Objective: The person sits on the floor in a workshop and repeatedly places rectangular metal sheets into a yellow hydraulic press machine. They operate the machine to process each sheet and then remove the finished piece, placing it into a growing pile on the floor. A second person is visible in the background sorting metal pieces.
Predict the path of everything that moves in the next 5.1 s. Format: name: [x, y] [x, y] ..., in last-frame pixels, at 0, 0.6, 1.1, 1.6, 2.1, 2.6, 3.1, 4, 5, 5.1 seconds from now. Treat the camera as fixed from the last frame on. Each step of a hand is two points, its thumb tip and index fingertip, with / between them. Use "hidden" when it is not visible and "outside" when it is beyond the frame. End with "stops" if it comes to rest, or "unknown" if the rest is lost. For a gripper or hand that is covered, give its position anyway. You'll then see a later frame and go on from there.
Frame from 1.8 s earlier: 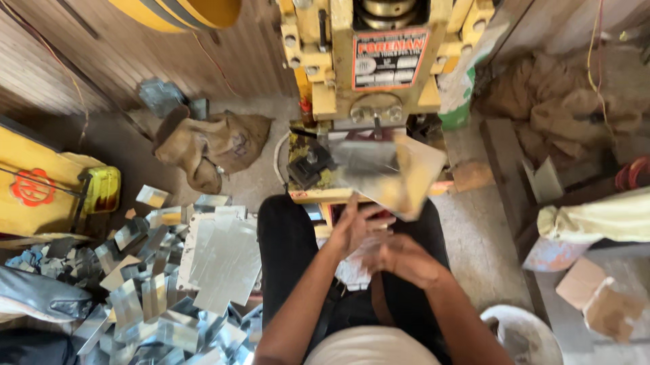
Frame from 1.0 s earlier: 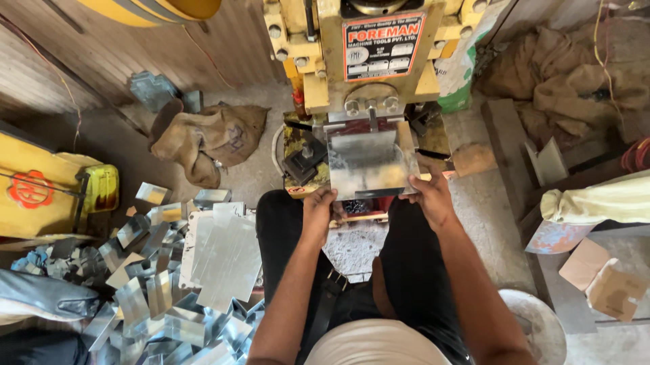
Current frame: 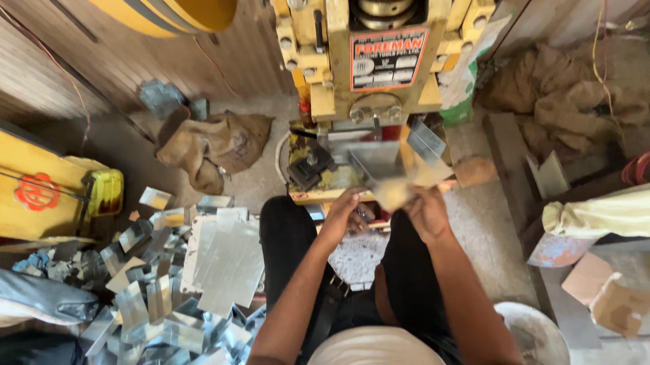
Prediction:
notched metal sheet: [398, 165] [374, 163] [378, 149] [396, 201] [376, 151] [376, 144] [384, 151] outside hidden hidden
notched metal sheet: [231, 263] [231, 263] [231, 263] [231, 263] [231, 263] [231, 263] [231, 263] [232, 259] [368, 202] [380, 187]
left hand: [353, 195]/[360, 189] [341, 199]/[348, 193] [374, 160]/[381, 179] [347, 179]/[366, 188] [350, 177]/[335, 155] [348, 172]/[329, 162] [368, 179]/[343, 152] [264, 273]/[256, 269] [328, 206]/[332, 198] [345, 210]/[344, 201]
right hand: [416, 183]/[414, 172] [389, 188]/[384, 189] [416, 183]/[398, 185] [427, 181]/[413, 170] [400, 174]/[419, 146] [402, 168]/[424, 144] [421, 158]/[418, 149] [278, 279]/[269, 257] [409, 223]/[406, 199] [417, 213]/[415, 190]

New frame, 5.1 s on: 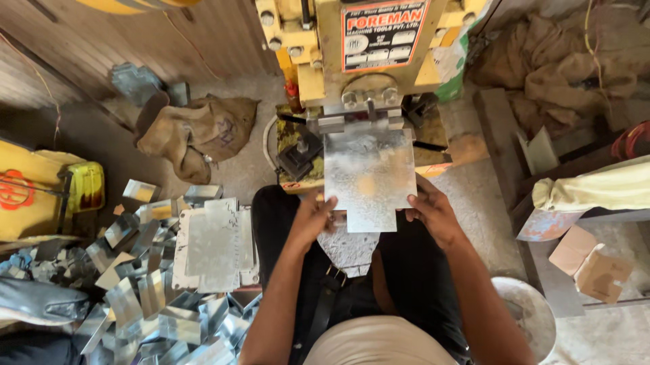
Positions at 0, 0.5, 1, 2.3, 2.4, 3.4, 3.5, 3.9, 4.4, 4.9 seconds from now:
notched metal sheet: [370, 175] [367, 162] [373, 141] [371, 159] [369, 158] [394, 148] [390, 149] [368, 145] [367, 142] [363, 132]
left hand: [334, 200]/[333, 192] [333, 185]/[332, 179] [309, 175]/[330, 178] [337, 192]/[340, 185] [335, 189]/[339, 182] [341, 180]/[360, 177] [343, 178]/[357, 172] [335, 179]/[333, 161] [353, 215]/[367, 209] [365, 150]/[366, 164]
right hand: [407, 199]/[404, 176] [411, 170]/[410, 153] [442, 150]/[419, 147] [411, 183]/[417, 159] [413, 176]/[413, 159] [418, 166]/[417, 149] [404, 173]/[404, 156] [380, 175]/[376, 176] [382, 173]/[376, 177] [427, 170]/[395, 175]

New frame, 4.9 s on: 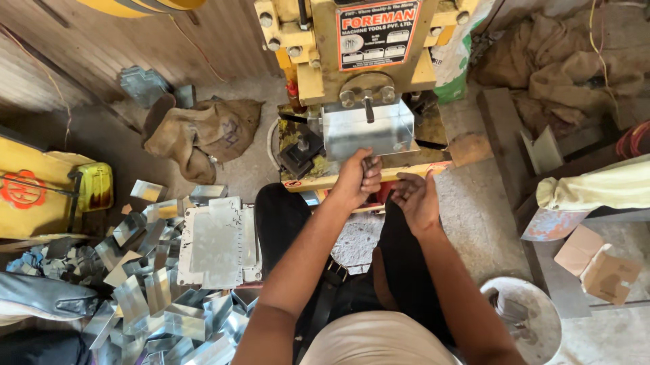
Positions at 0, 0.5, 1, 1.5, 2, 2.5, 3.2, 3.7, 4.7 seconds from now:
notched metal sheet: [369, 132] [381, 154] [373, 132] [374, 135] [355, 163] [141, 360] stops
notched metal sheet: [217, 241] [217, 241] [217, 241] [217, 241] [217, 241] [218, 235] [206, 240] [280, 191] [371, 170]
left hand: [370, 149]/[370, 164] [311, 168]/[347, 167] [342, 158]/[330, 143] [355, 161]/[328, 145] [321, 213]/[313, 199] [261, 238]/[236, 229] [192, 256]/[194, 251] [271, 215]/[260, 202] [336, 194]/[337, 185]
right hand: [432, 172]/[400, 176] [421, 161]/[422, 137] [398, 155]/[420, 129] [396, 145]/[400, 134] [401, 156]/[400, 145] [284, 281]/[273, 278] [334, 226]/[323, 228] [380, 201]/[372, 218] [407, 189]/[416, 161]

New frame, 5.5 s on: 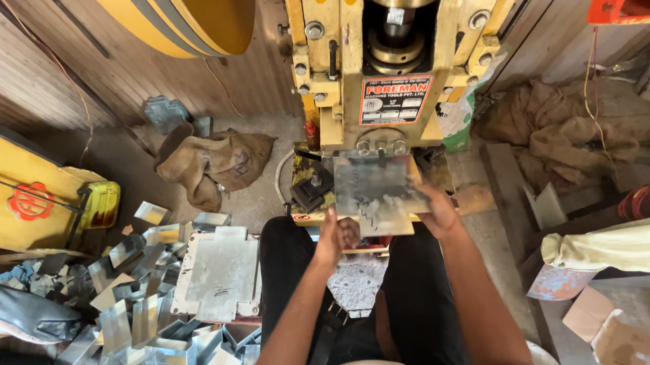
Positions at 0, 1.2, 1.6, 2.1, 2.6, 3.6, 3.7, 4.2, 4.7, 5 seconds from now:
notched metal sheet: [378, 193] [376, 195] [377, 191] [399, 188] [374, 186] [375, 170] [377, 172] [378, 199] [375, 170] [374, 169]
left hand: [327, 209]/[353, 222] [339, 227]/[346, 224] [319, 215]/[342, 217] [346, 217]/[361, 212] [342, 211]/[342, 200] [376, 183]/[379, 197] [378, 191]/[378, 204] [305, 203]/[342, 203] [349, 196]/[335, 174] [348, 194]/[330, 175]
right hand: [418, 183]/[405, 179] [420, 218]/[419, 201] [447, 203]/[423, 198] [423, 201]/[421, 186] [383, 219]/[382, 215] [428, 213]/[399, 216] [436, 210]/[405, 212] [407, 203]/[418, 185] [395, 191]/[414, 168] [397, 191]/[414, 171]

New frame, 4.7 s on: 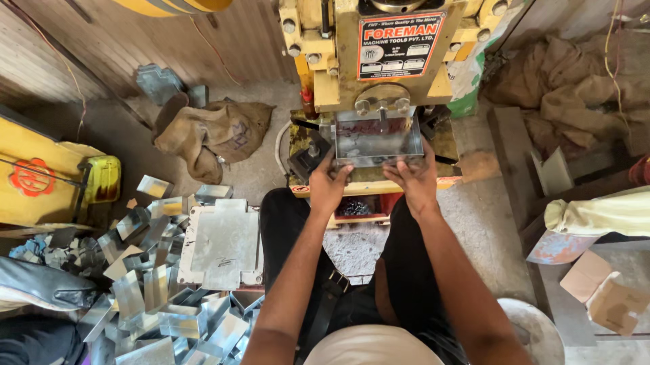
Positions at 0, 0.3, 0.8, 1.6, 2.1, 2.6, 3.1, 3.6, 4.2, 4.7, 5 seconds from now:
notched metal sheet: [378, 139] [377, 138] [383, 138] [181, 309] hidden hidden hidden hidden hidden hidden hidden
notched metal sheet: [223, 244] [223, 244] [223, 244] [223, 244] [223, 244] [217, 252] [216, 266] [216, 269] [214, 265] [316, 257] [362, 250]
left hand: [351, 166]/[336, 144] [350, 165]/[331, 145] [359, 168]/[340, 149] [268, 253]/[250, 247] [268, 264]/[249, 251] [249, 279]/[239, 263] [225, 299]/[223, 291] [227, 296]/[221, 299] [172, 286]/[171, 275] [298, 288]/[296, 289] [343, 274]/[346, 278]
right hand: [398, 161]/[419, 136] [401, 161]/[419, 140] [405, 154]/[414, 136] [265, 268]/[250, 259] [315, 222]/[305, 220] [316, 225]/[305, 224] [312, 230]/[303, 230] [313, 232]/[304, 232] [319, 227]/[309, 230] [373, 219]/[348, 239] [400, 230]/[381, 218]

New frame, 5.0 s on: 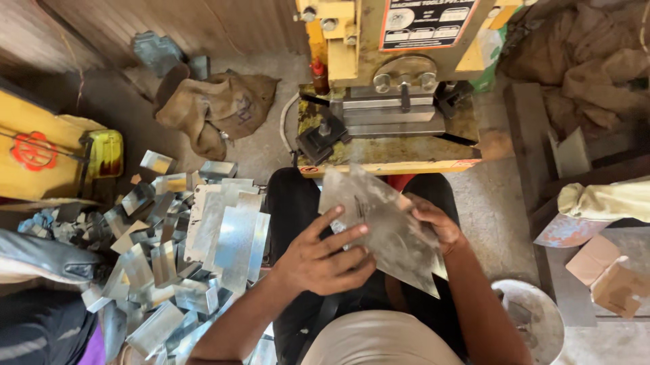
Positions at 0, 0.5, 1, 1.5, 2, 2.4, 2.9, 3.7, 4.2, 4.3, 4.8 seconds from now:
notched metal sheet: [381, 228] [391, 161] [388, 154] [399, 129] [404, 154] [391, 153] [390, 146] [410, 136] [391, 135] stops
left hand: [363, 253]/[367, 257] [347, 195]/[353, 191] [339, 180]/[349, 172] [320, 170]/[348, 165] [370, 192]/[374, 173] [348, 173]/[351, 174] [338, 170]/[351, 170] [346, 169]/[369, 168] [358, 173]/[354, 162] [360, 170]/[356, 159] [382, 186]/[384, 183]
right hand: [417, 208]/[396, 196] [424, 186]/[432, 166] [438, 168]/[438, 150] [478, 148]/[440, 141] [400, 248]/[385, 235] [444, 180]/[451, 162] [443, 163]/[437, 151] [446, 144]/[441, 131] [400, 170]/[395, 169] [400, 168]/[394, 172] [406, 169]/[400, 168]

